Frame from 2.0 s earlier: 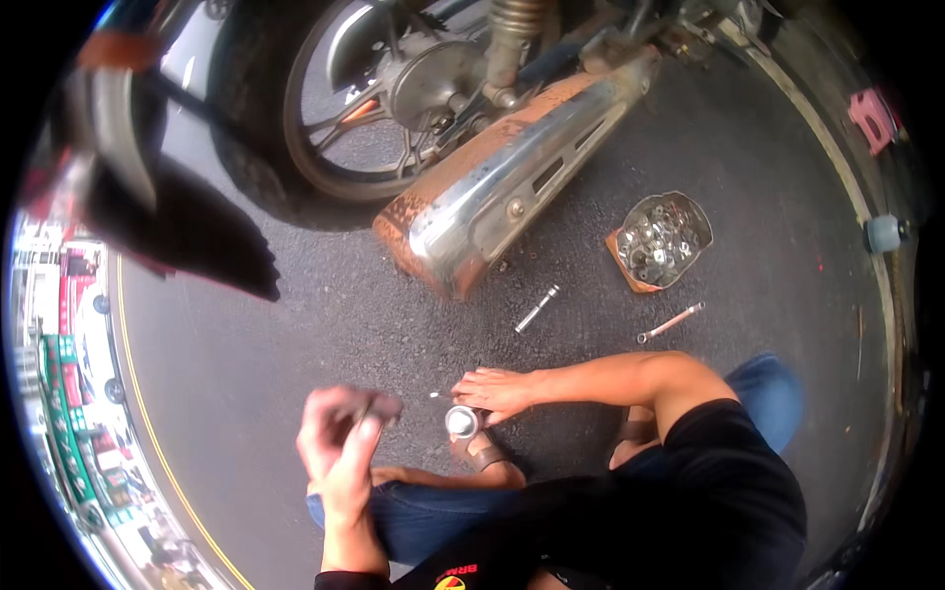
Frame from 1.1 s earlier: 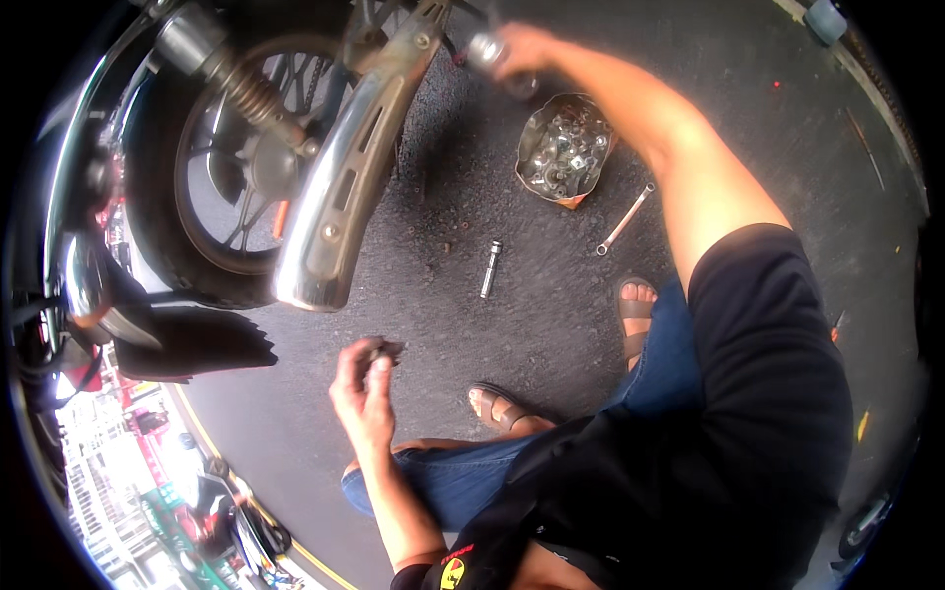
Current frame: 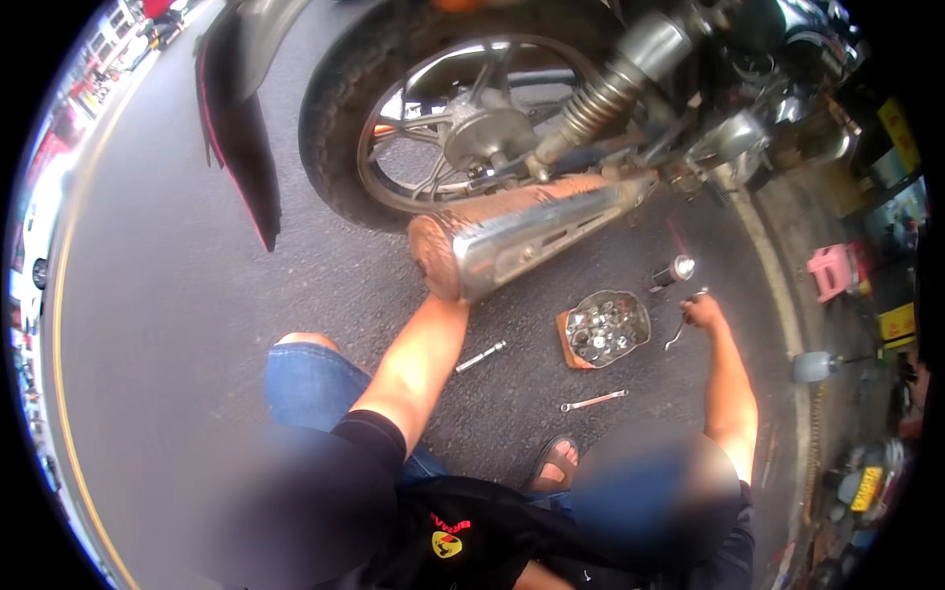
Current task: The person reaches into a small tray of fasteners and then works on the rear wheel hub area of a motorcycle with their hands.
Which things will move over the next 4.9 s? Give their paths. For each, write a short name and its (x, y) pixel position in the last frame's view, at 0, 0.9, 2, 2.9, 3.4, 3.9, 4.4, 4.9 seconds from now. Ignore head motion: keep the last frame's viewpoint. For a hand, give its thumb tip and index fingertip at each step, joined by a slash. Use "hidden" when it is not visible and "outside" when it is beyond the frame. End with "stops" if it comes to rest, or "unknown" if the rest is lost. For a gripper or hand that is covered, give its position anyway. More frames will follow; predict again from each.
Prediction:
silver double ring wrench: (684, 322) (515, 327) (515, 327) (515, 327) (515, 327) (515, 327) (515, 327) hidden
left hand: (467, 224)/(479, 219) (455, 197)/(470, 188) (502, 184)/(513, 186) (496, 199)/(500, 199) (508, 195)/(505, 187) (507, 198)/(505, 192) (494, 195)/(497, 191) (510, 195)/(512, 188)
right hand: (682, 304)/(684, 307) (536, 204)/(542, 201) (518, 196)/(516, 193) (523, 206)/(519, 213) unknown

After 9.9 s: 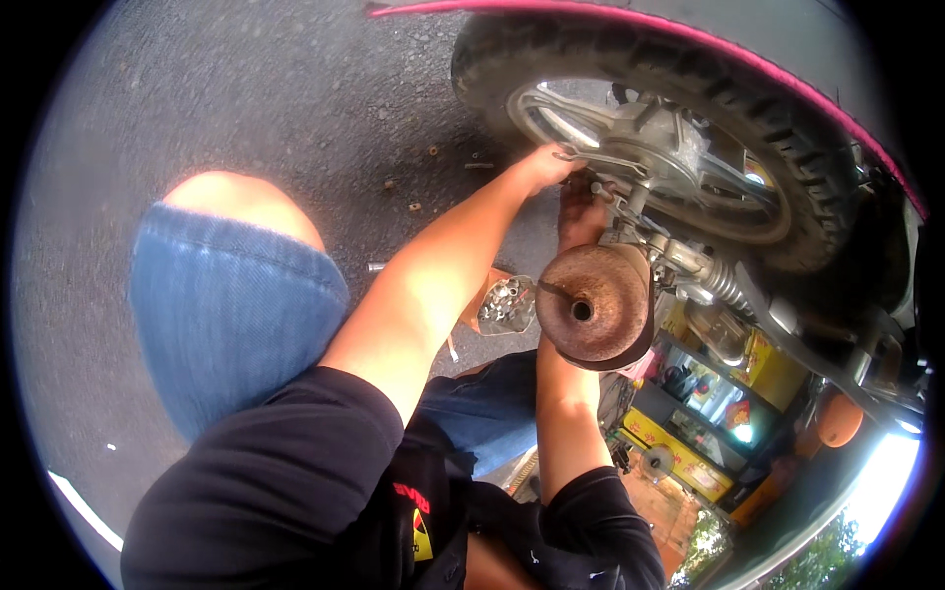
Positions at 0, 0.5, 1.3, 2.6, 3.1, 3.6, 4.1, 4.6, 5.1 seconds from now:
small dark metal bushing: hidden hidden hidden hidden hidden hidden (571, 196) (567, 197) (550, 288)
left hand: (585, 163)/(589, 159) (583, 166)/(586, 160) (580, 166)/(587, 161) (580, 168)/(587, 160) (584, 168)/(588, 162) (579, 171)/(584, 160) (577, 166)/(585, 160) (580, 174)/(588, 164) (560, 157)/(565, 137)
right hand: (616, 189)/(594, 174) (609, 186)/(595, 179) (585, 180)/(579, 177) (611, 194)/(596, 179) (611, 188)/(597, 176) (613, 189)/(599, 174) (589, 178)/(589, 172) (577, 183)/(579, 180) (540, 293)/(544, 283)

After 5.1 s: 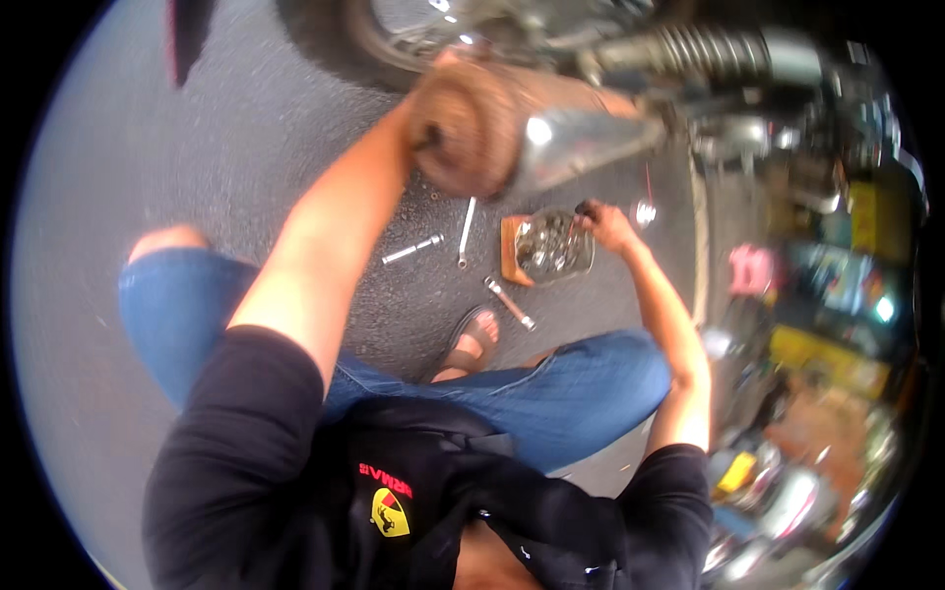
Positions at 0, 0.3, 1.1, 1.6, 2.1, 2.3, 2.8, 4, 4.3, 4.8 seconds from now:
left hand: (491, 81)/(489, 64) (437, 96)/(437, 84) (397, 73)/(394, 67) (453, 157)/(445, 148) (503, 249)/(508, 215) (507, 253)/(517, 222) (504, 258)/(498, 250) stops
right hand: (576, 220)/(579, 210) (571, 225)/(574, 213) (506, 258)/(512, 250) (525, 256)/(531, 250) (521, 250)/(525, 241) (532, 272)/(537, 269) (537, 265)/(539, 254) (548, 245)/(547, 239) (522, 263)/(523, 257) (552, 256)/(555, 249)

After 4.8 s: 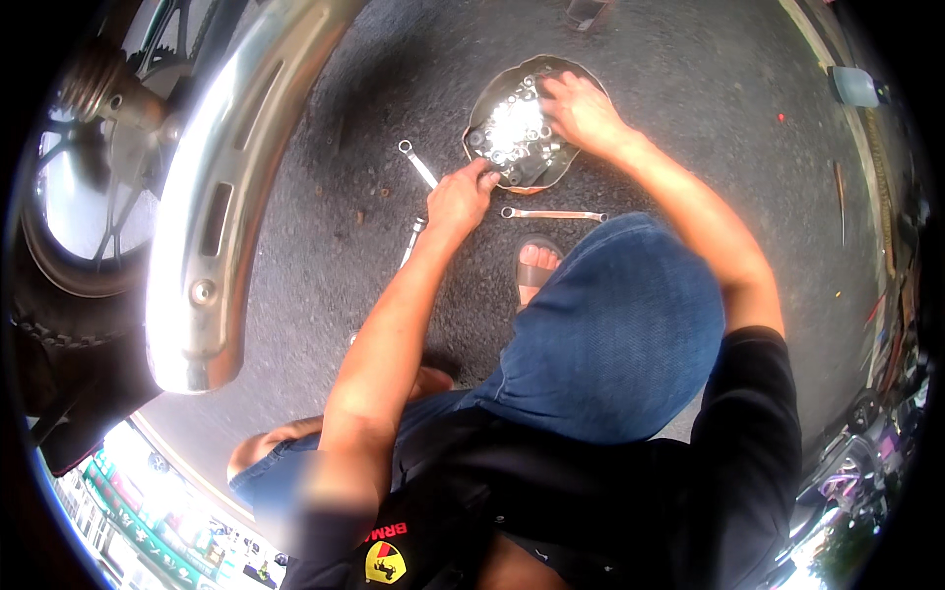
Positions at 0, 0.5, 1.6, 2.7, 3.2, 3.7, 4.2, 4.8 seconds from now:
small metal washer: hidden hidden hidden hidden hidden hidden (536, 142) (484, 233)
left hand: (494, 175)/(485, 166) (493, 176)/(486, 168) (492, 175)/(487, 166) (503, 187)/(499, 171) (475, 154)/(469, 142) (473, 156)/(467, 148) (506, 162)/(496, 144) (483, 235)/(480, 222)
right hand: (552, 121)/(549, 110) (544, 111)/(538, 105) (544, 136)/(534, 113) (525, 134)/(521, 128) (523, 137)/(521, 136) (528, 127)/(527, 114) (553, 138)/(540, 131) (510, 161)/(507, 145)

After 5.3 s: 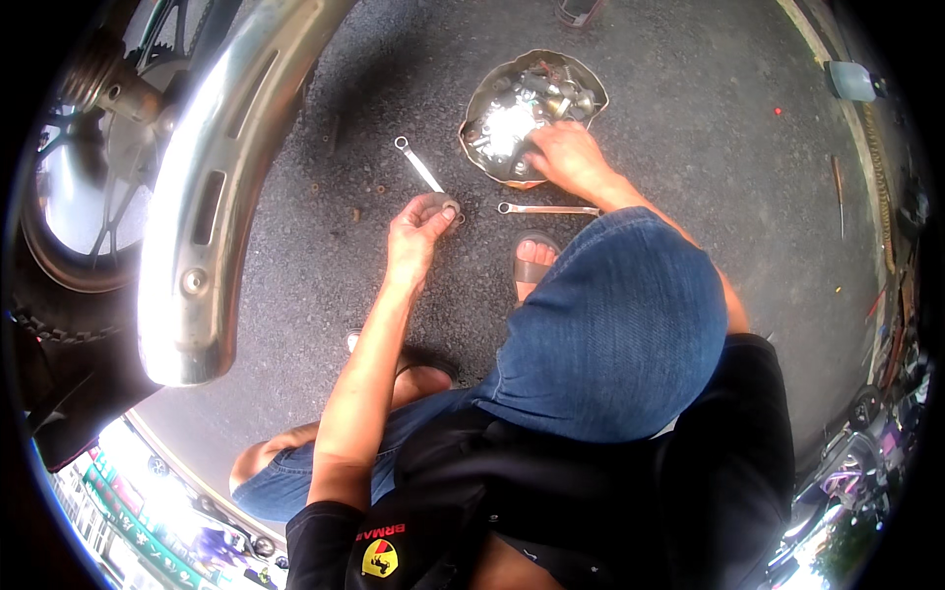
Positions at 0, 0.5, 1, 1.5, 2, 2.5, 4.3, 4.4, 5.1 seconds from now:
small metal washer: (449, 208) (445, 208) (448, 208) (449, 213) (450, 217) (450, 223) (438, 204) (439, 205) (426, 213)
left hand: (454, 210)/(452, 198) (448, 205)/(451, 202) (450, 205)/(452, 202) (452, 212)/(453, 208) (454, 216)/(453, 210) (453, 222)/(452, 215) (438, 204)/(438, 205) (441, 203)/(440, 204) (430, 213)/(430, 212)
right hand: (533, 156)/(535, 143) (542, 147)/(540, 142) (518, 127)/(514, 119) (522, 127)/(511, 121) (522, 138)/(519, 132) (522, 151)/(532, 146) (510, 123)/(504, 122) (509, 123)/(503, 122) (509, 112)/(508, 104)

